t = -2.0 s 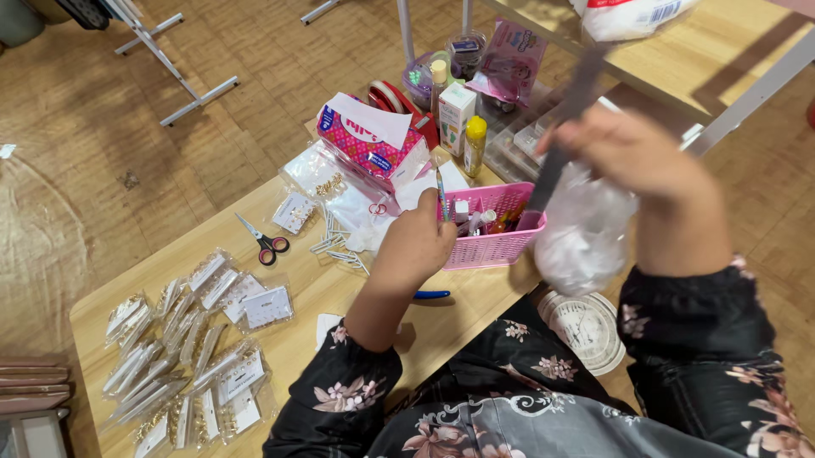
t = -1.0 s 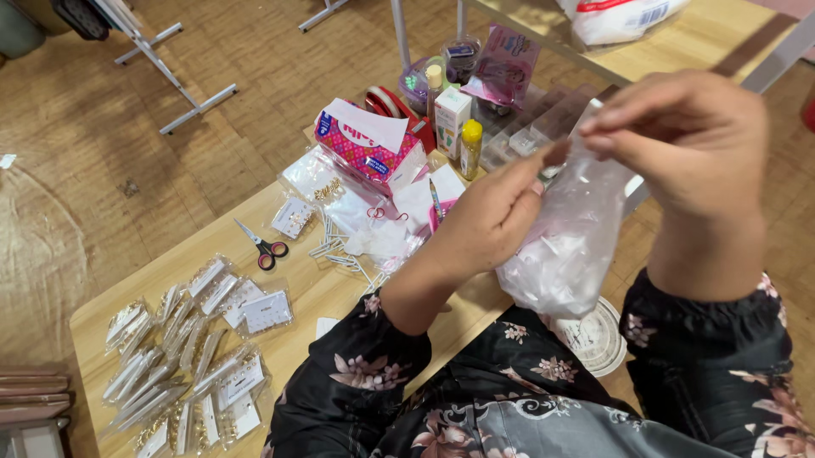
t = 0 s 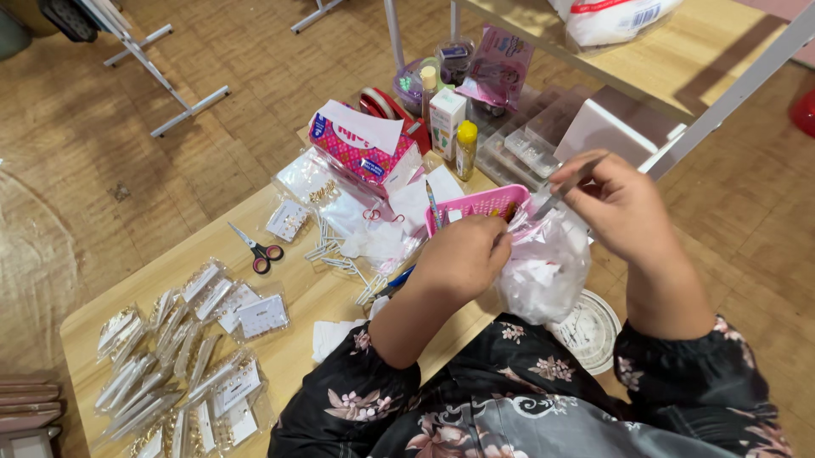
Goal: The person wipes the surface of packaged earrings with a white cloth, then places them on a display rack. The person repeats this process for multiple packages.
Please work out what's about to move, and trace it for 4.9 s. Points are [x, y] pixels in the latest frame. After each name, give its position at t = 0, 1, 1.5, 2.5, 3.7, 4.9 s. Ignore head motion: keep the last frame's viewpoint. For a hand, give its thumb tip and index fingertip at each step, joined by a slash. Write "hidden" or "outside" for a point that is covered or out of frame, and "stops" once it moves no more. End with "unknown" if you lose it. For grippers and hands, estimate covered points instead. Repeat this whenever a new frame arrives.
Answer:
pink plastic basket: [476, 210] [497, 232] [580, 122] outside outside hidden
metal ruler: [567, 187] [587, 176] outside outside hidden hidden
clear plastic bag with white contents: [545, 265] [546, 286] [741, 178] outside outside hidden
left hand: [509, 239]/[502, 240] [476, 263]/[461, 194] [552, 169]/[500, 60] outside outside [304, 310]/[298, 288]
right hand: [564, 191]/[559, 180] [535, 271]/[592, 200] [702, 220]/[717, 163] outside [718, 133]/[769, 87] [360, 280]/[354, 280]

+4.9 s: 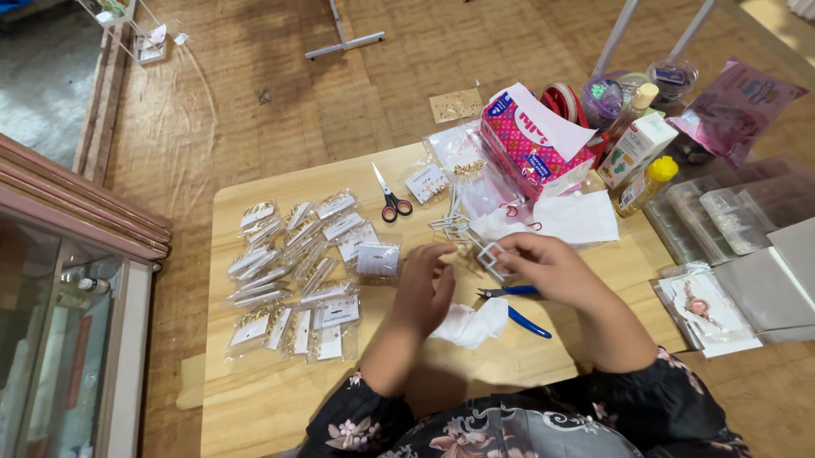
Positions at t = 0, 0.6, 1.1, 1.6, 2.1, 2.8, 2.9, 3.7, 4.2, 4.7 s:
white metal display hook: [490, 258] [533, 265] [576, 240] outside outside outside outside outside stops
left hand: [452, 266]/[456, 244] [467, 280]/[464, 277] [514, 282]/[505, 290] [807, 237]/[771, 232] outside outside outside outside [470, 196]/[465, 160] [381, 261]/[382, 246]
right hand: [503, 260]/[494, 257] [568, 250]/[546, 238] [603, 236]/[609, 213] outside outside outside outside outside [690, 211]/[713, 186] [427, 176]/[432, 154]

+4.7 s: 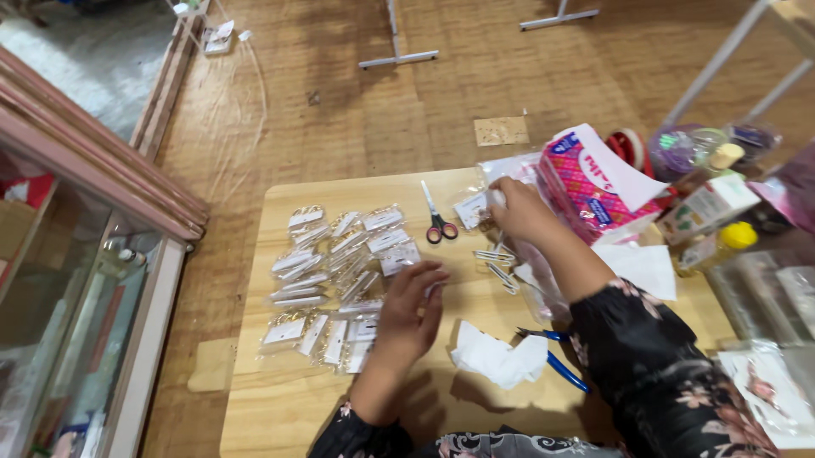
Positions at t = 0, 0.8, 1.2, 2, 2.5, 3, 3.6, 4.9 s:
white metal display hook: [497, 261] [502, 265] [529, 272] [739, 295] outside hidden hidden hidden
left hand: [437, 291]/[441, 276] [456, 287]/[462, 274] [489, 286]/[495, 266] [720, 306]/[743, 286] [810, 404]/outside outside outside outside
right hand: [485, 206]/[494, 184] [512, 269]/[502, 253] [538, 272]/[533, 259] [727, 314]/[728, 292] outside unknown

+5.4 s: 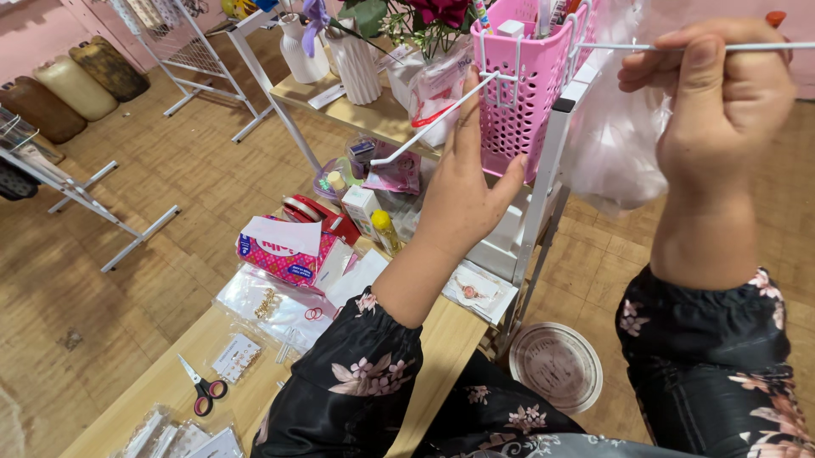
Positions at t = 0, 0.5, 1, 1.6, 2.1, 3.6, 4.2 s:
white metal display hook: [669, 47] [674, 54] [655, 70] stops
packet of small stud earrings: [234, 358] [234, 358] [234, 358] [234, 358] [224, 371] [377, 282] [438, 198]
left hand: [519, 164]/[473, 83] [513, 165]/[475, 85] [507, 169]/[479, 100] [234, 381]/[244, 369] outside [269, 442]/[280, 427] [270, 441]/[283, 426]
right hand: [706, 58]/[674, 65] [713, 78]/[704, 57] [682, 184]/[694, 166] [331, 339]/[329, 329] [251, 351]/[251, 347] [446, 268]/[443, 251] [499, 196]/[517, 156]

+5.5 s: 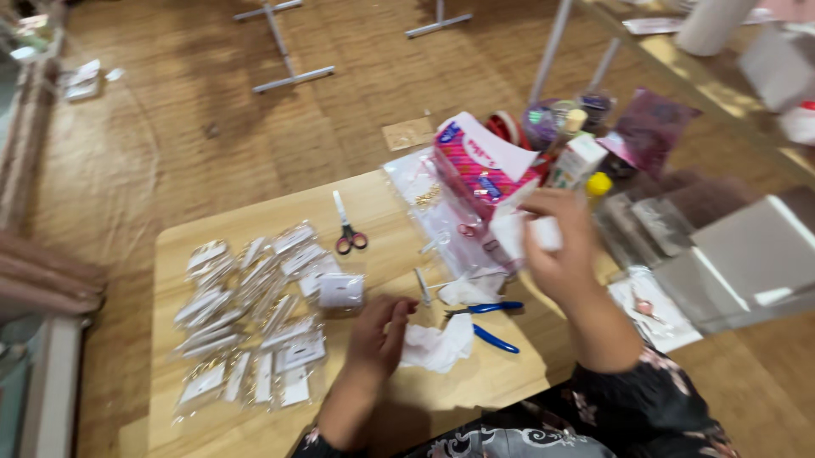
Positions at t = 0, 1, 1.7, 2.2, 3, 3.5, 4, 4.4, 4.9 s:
packet of gold earrings: [427, 197] [436, 245] [773, 328] outside outside outside hidden hidden hidden
packet of earrings on white card: [340, 291] [340, 291] [340, 291] [340, 291] [340, 291] [340, 291] [340, 291] [353, 293] [369, 295]
left hand: [402, 308]/[411, 305] [405, 304]/[398, 282] outside/[814, 306] outside outside outside [696, 309]/[723, 284] [407, 295]/[412, 286] [394, 304]/[342, 265]
right hand: [529, 225]/[531, 209] [446, 239]/[449, 250] outside outside outside outside [802, 308]/[813, 301] [509, 276]/[503, 266] [430, 284]/[428, 274]

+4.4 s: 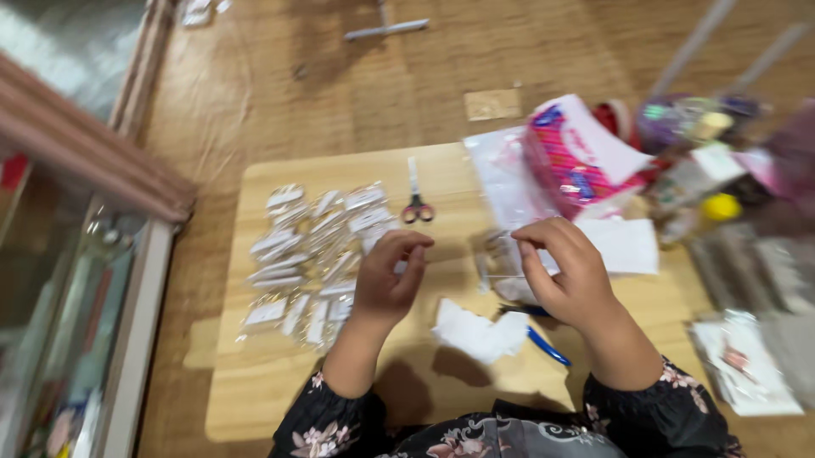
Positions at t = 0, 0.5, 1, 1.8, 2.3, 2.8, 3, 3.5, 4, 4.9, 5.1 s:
packet of earrings on white card: [381, 249] [396, 252] [387, 232] [410, 240] [434, 253] [462, 277] [460, 276] [450, 263] [436, 265] [434, 279] [436, 282]
small white cloth: [516, 290] [516, 290] [516, 290] [511, 210] [499, 196] [462, 244] [461, 244] [481, 225] [489, 224] [459, 234] [439, 255]
left hand: [421, 248]/[427, 241] [416, 263]/[373, 216] [406, 257]/[360, 208] [380, 235]/[407, 213] [411, 241]/[425, 231] [443, 262]/[456, 251] [445, 263]/[458, 256] [430, 252]/[441, 243] [424, 250]/[433, 243] [435, 301]/[423, 267] [433, 304]/[422, 268]
right hand: [528, 248]/[522, 235] [453, 249]/[453, 239] [496, 250]/[496, 248] [504, 216]/[507, 211] [498, 200]/[500, 190] [449, 236]/[444, 241] [449, 247]/[447, 246] [479, 215]/[465, 207] [478, 222]/[471, 219] [457, 248]/[445, 236] [438, 270]/[431, 260]

